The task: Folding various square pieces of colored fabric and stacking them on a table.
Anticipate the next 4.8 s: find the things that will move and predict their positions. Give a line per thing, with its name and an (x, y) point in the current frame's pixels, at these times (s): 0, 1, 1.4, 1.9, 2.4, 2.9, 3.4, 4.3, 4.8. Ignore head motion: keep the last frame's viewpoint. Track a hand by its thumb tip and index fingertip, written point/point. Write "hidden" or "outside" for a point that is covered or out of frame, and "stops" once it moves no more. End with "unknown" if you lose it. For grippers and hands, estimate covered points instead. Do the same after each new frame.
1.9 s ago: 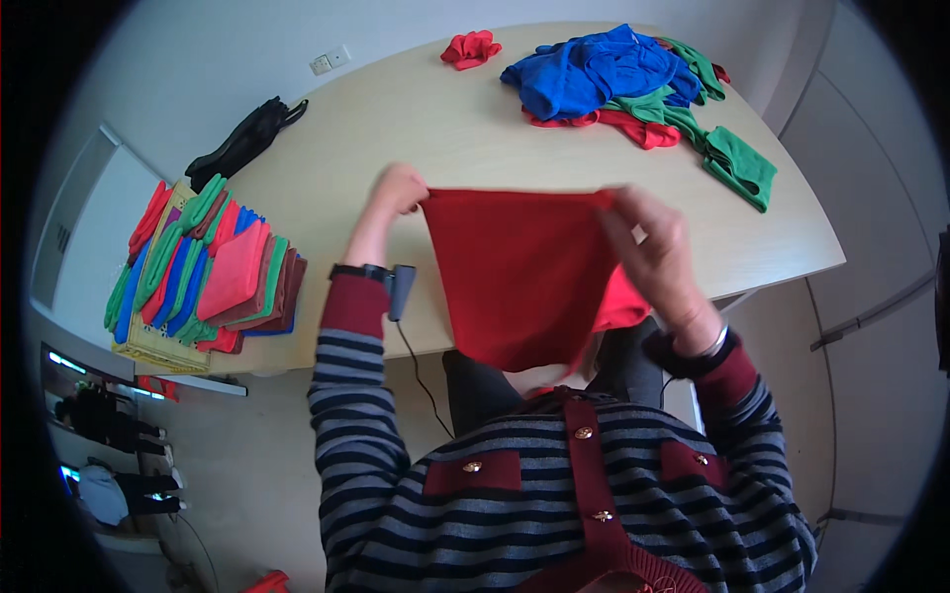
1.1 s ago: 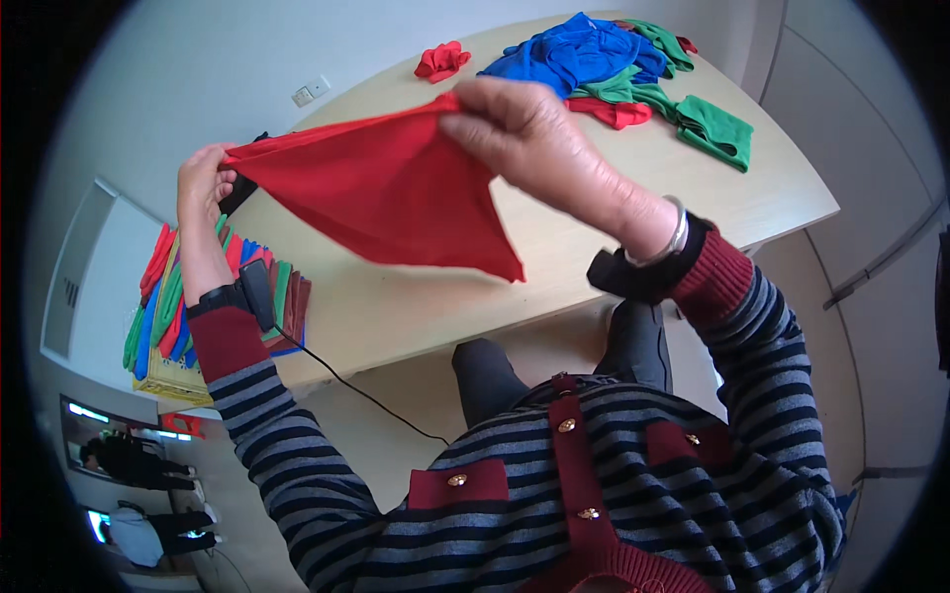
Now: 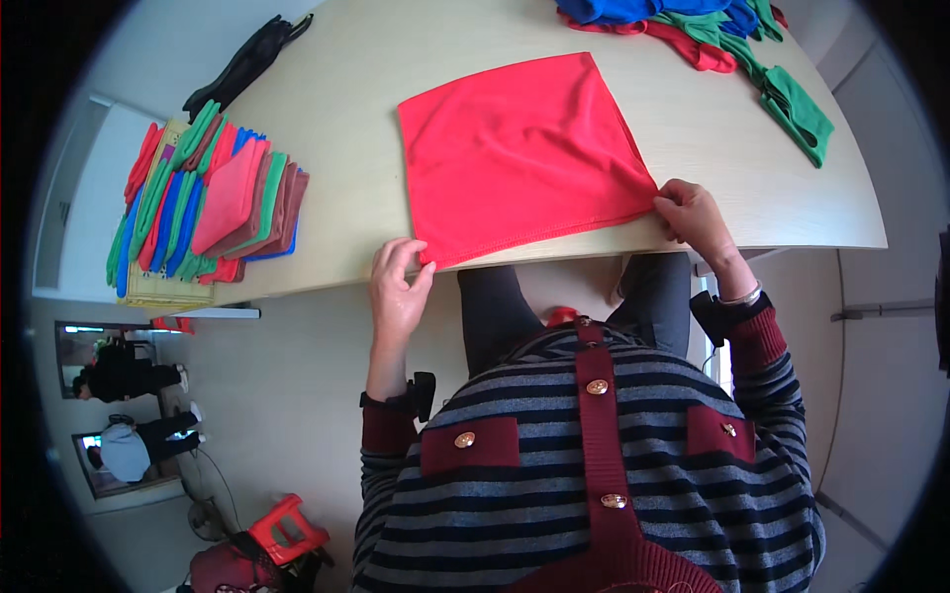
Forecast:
red square cloth: (517, 156) (530, 168) (520, 182) (487, 186) (457, 163) (369, 111) (293, 66) (485, 172) (514, 178)
left hand: (425, 264)/(419, 251) (581, 253)/(587, 232) (537, 289)/(543, 273) (501, 287)/(497, 273) (348, 265)/(342, 259) (187, 179)/(198, 167) (133, 143)/(142, 138) (620, 241)/(618, 233) (438, 144)/(427, 116)
right hand: (652, 198)/(650, 206) (606, 233)/(603, 239) (640, 130)/(636, 117) (625, 116)/(616, 110) (594, 20)/(570, 20) outside outside (595, 186)/(579, 174) (552, 151)/(547, 113)

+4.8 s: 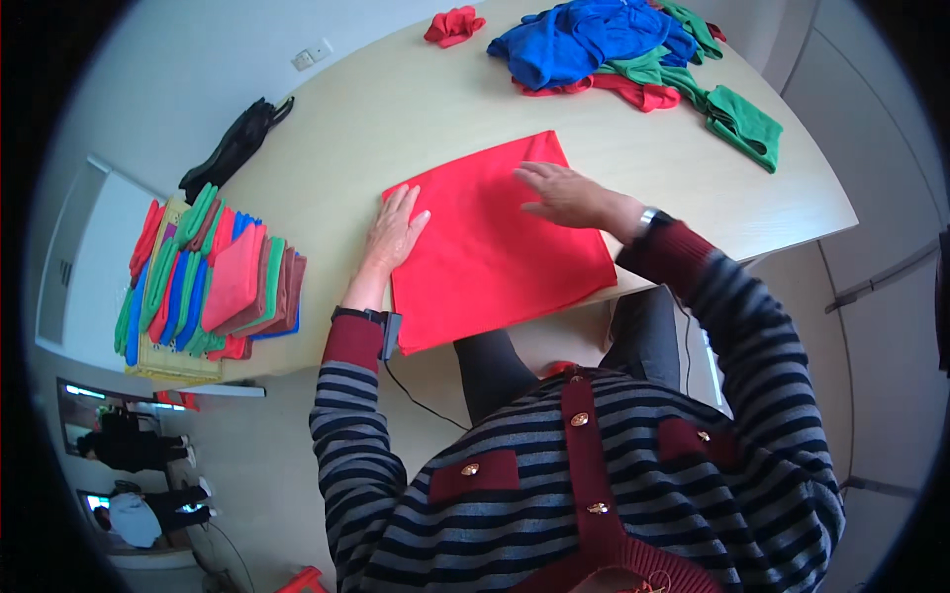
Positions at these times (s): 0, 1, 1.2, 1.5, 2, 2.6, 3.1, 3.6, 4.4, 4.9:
red square cloth: (493, 240) (466, 236) (471, 233) (465, 238) (463, 241) (478, 239) (483, 239) (484, 219) (484, 218) (488, 229)
left hand: (422, 216)/(410, 190) (477, 282)/(450, 244) (466, 301)/(437, 266) (474, 326)/(453, 288) (436, 338)/(430, 319) (430, 321)/(421, 316) (407, 338)/(404, 332) (393, 219)/(391, 221) (397, 262)/(380, 245) (393, 271)/(375, 251)
right hand: (523, 211)/(514, 177) (538, 271)/(515, 231) (576, 259)/(561, 217) (585, 281)/(561, 234) (607, 286)/(576, 258) (621, 262)/(600, 249) (617, 267)/(602, 254) (557, 161)/(563, 165) (576, 198)/(578, 189) (596, 220)/(594, 196)

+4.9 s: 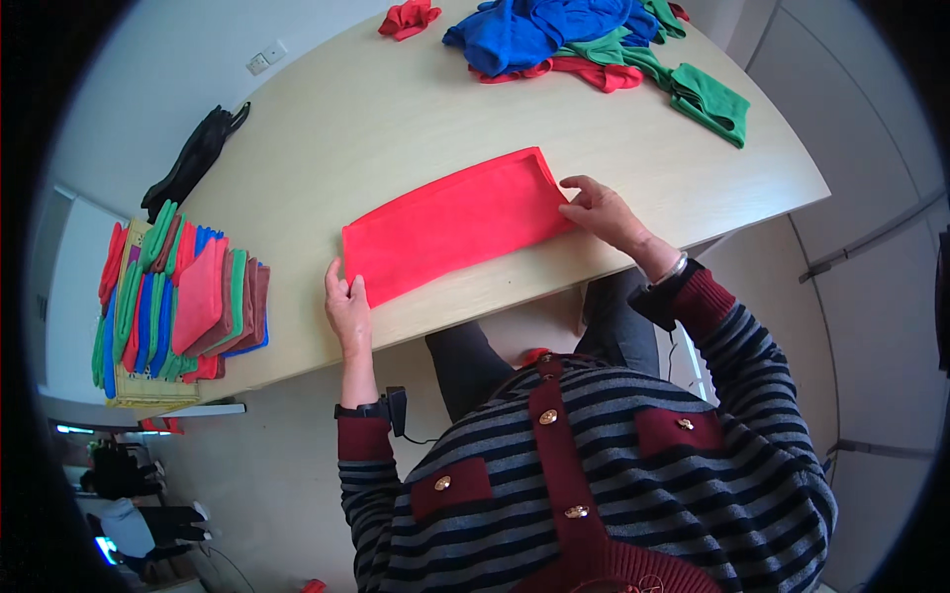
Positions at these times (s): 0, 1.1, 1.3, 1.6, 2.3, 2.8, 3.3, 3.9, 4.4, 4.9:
red square cloth: (453, 225) (456, 238) (456, 240) (455, 245) (460, 255) (459, 255) (462, 251) (461, 257) (465, 246) (455, 254)
left hand: (359, 275)/(339, 257) (358, 284)/(339, 266) (357, 288)/(337, 273) (359, 300)/(342, 286) (357, 320)/(343, 304) (392, 292)/(376, 265) (403, 299)/(372, 270) (428, 266)/(396, 241) (396, 273)/(355, 264) (449, 273)/(419, 252)
right hand: (564, 209)/(560, 184) (571, 237)/(561, 211) (573, 238)/(565, 211) (573, 234)/(566, 209) (579, 236)/(572, 218) (470, 268)/(461, 232) (531, 223)/(538, 184) (497, 241)/(487, 204) (552, 206)/(551, 170) (476, 278)/(457, 244)

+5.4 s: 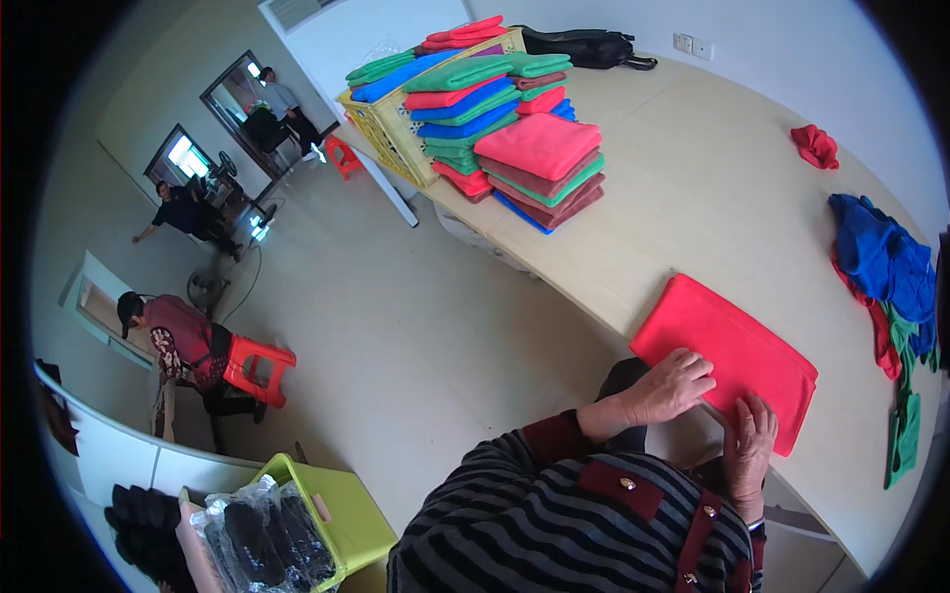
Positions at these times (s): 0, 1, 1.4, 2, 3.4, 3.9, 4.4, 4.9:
red square cloth: (724, 356) (736, 365) (737, 364) (731, 363) (786, 305) (737, 326) (739, 335) (739, 326)
left hand: (703, 397)/(712, 380) (679, 394)/(697, 384) (685, 397)/(702, 389) (658, 383)/(673, 376) (682, 256)/(695, 251) (664, 283)/(660, 269) (695, 281)/(704, 255) (688, 274)/(688, 260)
right hand: (740, 426)/(750, 398) (729, 444)/(743, 415) (735, 448)/(751, 415) (746, 449)/(763, 424) (843, 378)/(846, 363) (772, 373)/(786, 350) (797, 348)/(807, 326) (809, 337)/(811, 331)

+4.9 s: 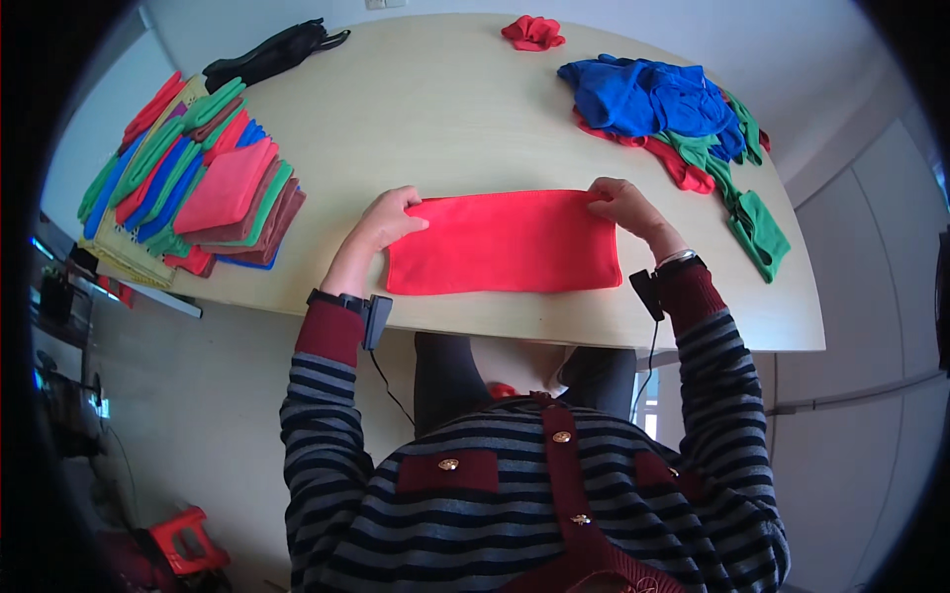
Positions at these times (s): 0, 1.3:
red square cloth: (505, 242) (520, 272)
left hand: (425, 224)/(421, 211) (415, 277)/(401, 245)
right hand: (590, 211)/(590, 203) (623, 285)/(631, 263)

